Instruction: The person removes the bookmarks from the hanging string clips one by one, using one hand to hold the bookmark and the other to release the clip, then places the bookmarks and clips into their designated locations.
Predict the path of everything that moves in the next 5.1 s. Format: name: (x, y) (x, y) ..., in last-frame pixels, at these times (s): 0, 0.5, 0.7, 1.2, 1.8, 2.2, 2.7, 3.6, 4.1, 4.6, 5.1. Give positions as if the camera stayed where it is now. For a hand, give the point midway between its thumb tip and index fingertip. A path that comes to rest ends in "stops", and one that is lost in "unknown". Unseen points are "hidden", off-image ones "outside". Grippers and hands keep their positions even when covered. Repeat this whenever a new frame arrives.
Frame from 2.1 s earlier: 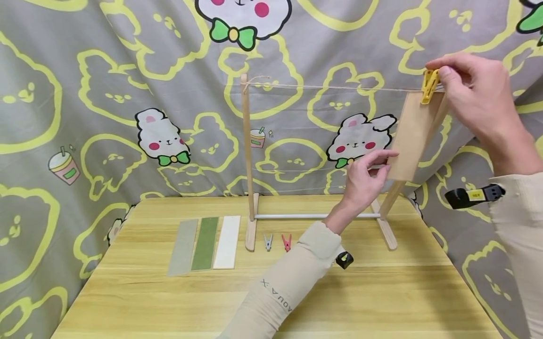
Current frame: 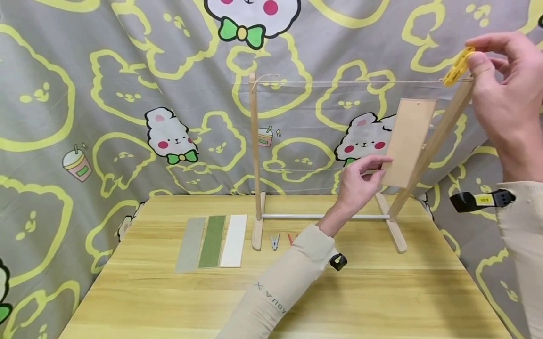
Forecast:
tan paper bookmark: (409, 142) (404, 145) (398, 151) (386, 159) (375, 169) (367, 175) (351, 189) (319, 206) (304, 203) (278, 199) (248, 201)
yellow clothespin: (458, 66) (465, 77) (466, 86) (457, 111) (445, 134) (436, 147) (424, 168) (400, 193) (388, 197) (375, 201) (369, 208)
left hand: (392, 165) (386, 169) (382, 172) (371, 180) (360, 191) (352, 197) (336, 211) (305, 230) (292, 226) (267, 221) (239, 221)
right hand: (479, 42) (486, 56) (484, 69) (474, 96) (464, 124) (452, 141) (440, 164) (415, 190) (401, 194) (384, 198) (374, 201)

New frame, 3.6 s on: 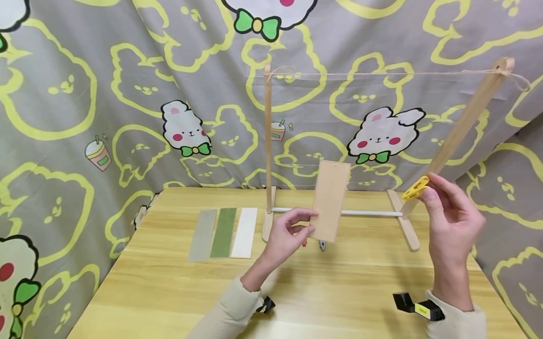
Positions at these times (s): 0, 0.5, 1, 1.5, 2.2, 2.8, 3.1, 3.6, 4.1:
tan paper bookmark: (331, 201) (315, 197) (289, 192) (260, 194) (233, 203) (211, 206) (204, 209) (192, 216) (183, 224)
yellow clothespin: (416, 188) (402, 192) (389, 197) (382, 203) (368, 214) (362, 224) (356, 228) (351, 233) (349, 235)
left hand: (317, 223) (304, 219) (278, 213) (251, 212) (223, 220) (200, 221) (192, 225) (180, 229) (172, 236)
right hand: (432, 186) (416, 190) (399, 194) (388, 197) (371, 206) (364, 214) (359, 218) (353, 223) (351, 225)

